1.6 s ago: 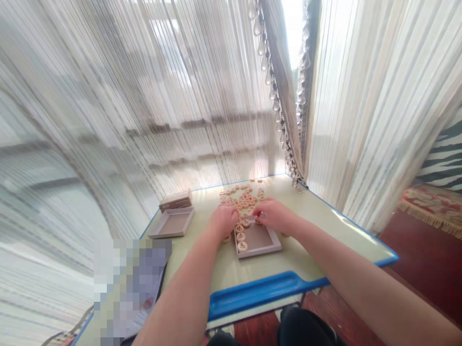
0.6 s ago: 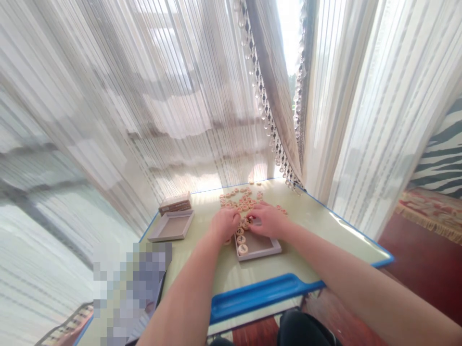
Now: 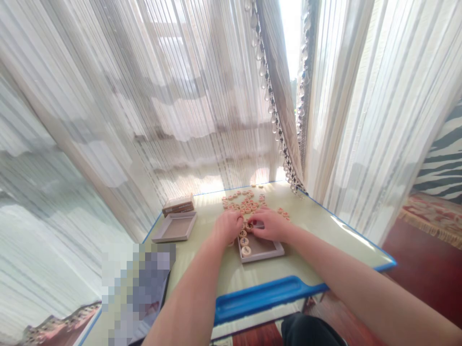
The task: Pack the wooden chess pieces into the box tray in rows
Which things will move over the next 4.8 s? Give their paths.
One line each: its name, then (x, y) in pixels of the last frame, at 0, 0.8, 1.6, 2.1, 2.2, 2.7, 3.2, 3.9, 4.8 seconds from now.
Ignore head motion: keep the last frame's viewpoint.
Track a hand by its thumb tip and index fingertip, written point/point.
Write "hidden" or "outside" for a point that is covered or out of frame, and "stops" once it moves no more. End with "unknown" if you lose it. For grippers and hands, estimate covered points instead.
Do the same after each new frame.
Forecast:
round wooden chess piece: hidden hidden hidden hidden hidden hidden (274, 220) (266, 217) (260, 234)
left hand: (240, 218)/(242, 223) (241, 219)/(243, 223) (242, 220)/(243, 224) (243, 219)/(244, 224) (243, 219)/(244, 223) (248, 218)/(250, 223) (247, 217)/(251, 219) (245, 215)/(247, 215) (244, 217)/(247, 217)
right hand: (253, 229)/(249, 226) (253, 228)/(248, 224) (253, 228)/(248, 224) (258, 214)/(258, 218) (261, 213)/(261, 218) (281, 217)/(284, 220) (274, 227)/(280, 227) (267, 218)/(266, 214) (263, 236)/(259, 233)

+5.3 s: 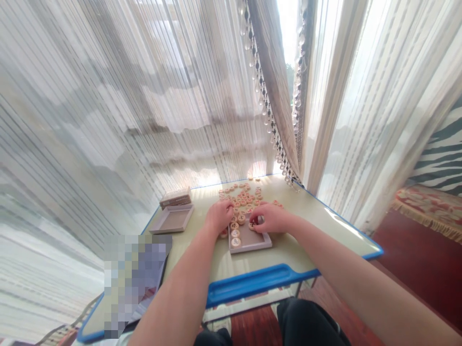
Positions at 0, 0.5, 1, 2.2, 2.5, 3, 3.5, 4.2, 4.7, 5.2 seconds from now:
right hand: (254, 228)/(251, 226) (250, 231)/(249, 228) (250, 230)/(250, 227) (250, 229)/(248, 229) (250, 229)/(248, 229) (251, 227)/(249, 228) (251, 228)/(248, 227) (266, 202)/(265, 200) (259, 207)/(256, 208) (262, 204)/(257, 203)

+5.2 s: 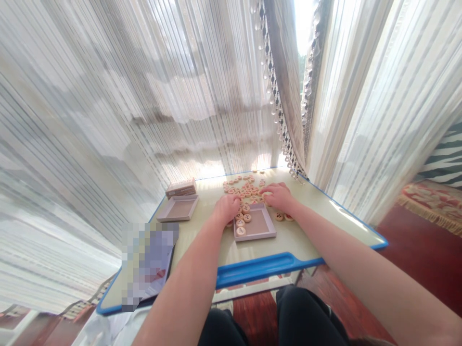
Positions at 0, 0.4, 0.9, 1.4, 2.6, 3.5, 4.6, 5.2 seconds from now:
round wooden chess piece: hidden hidden hidden hidden (262, 197) (254, 210) (256, 215) (247, 216)
right hand: (266, 195)/(261, 194) (263, 199)/(260, 197) (260, 199)/(261, 198) (260, 199)/(259, 197) (262, 200)/(262, 197) (256, 215)/(257, 209) (259, 220)/(257, 216) (249, 219)/(250, 214)

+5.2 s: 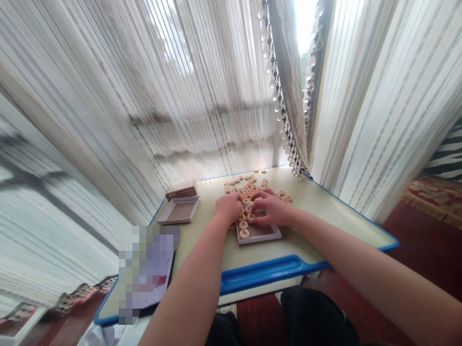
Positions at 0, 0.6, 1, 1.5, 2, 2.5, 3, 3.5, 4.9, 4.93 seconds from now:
round wooden chess piece: hidden hidden hidden hidden hidden hidden (264, 199) (264, 198) (259, 219) (259, 219)
right hand: (253, 221)/(253, 215) (253, 221)/(249, 209) (253, 223)/(245, 206) (271, 193)/(266, 193) (265, 196)/(263, 199) (264, 200)/(265, 199) (265, 200)/(264, 200) (266, 199)/(263, 195) (264, 221)/(261, 218) (264, 222)/(260, 218)

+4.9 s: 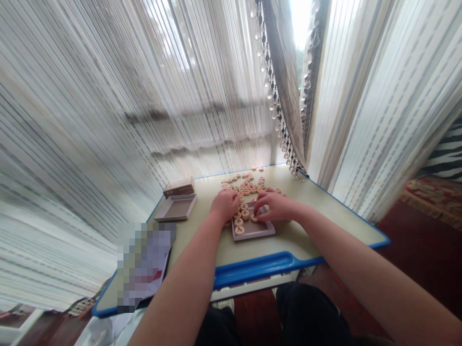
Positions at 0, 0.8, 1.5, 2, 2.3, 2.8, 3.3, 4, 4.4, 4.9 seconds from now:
round wooden chess piece: (254, 217) (251, 223) (248, 224) stops
right hand: (258, 220)/(255, 217) (254, 227)/(255, 221) (254, 225)/(253, 222) (254, 225)/(251, 222) (253, 224)/(251, 221) (253, 224)/(252, 221) (254, 203)/(253, 201) (257, 191)/(256, 191) (256, 193)/(258, 199) (255, 194)/(260, 201)

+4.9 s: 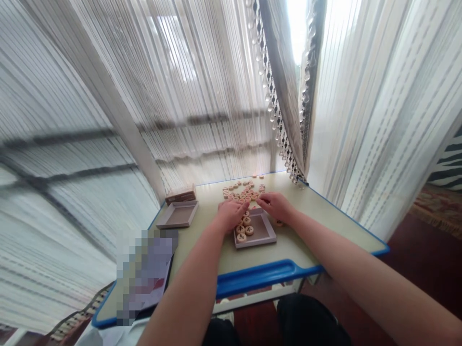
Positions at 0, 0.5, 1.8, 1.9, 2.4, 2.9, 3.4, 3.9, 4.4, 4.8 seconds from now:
right hand: (257, 200)/(261, 207) (257, 200)/(262, 208) (258, 201)/(263, 208) (258, 201)/(262, 208) (257, 204)/(255, 198) (256, 203)/(255, 199) (255, 203)/(254, 199) (255, 204)/(252, 200) stops

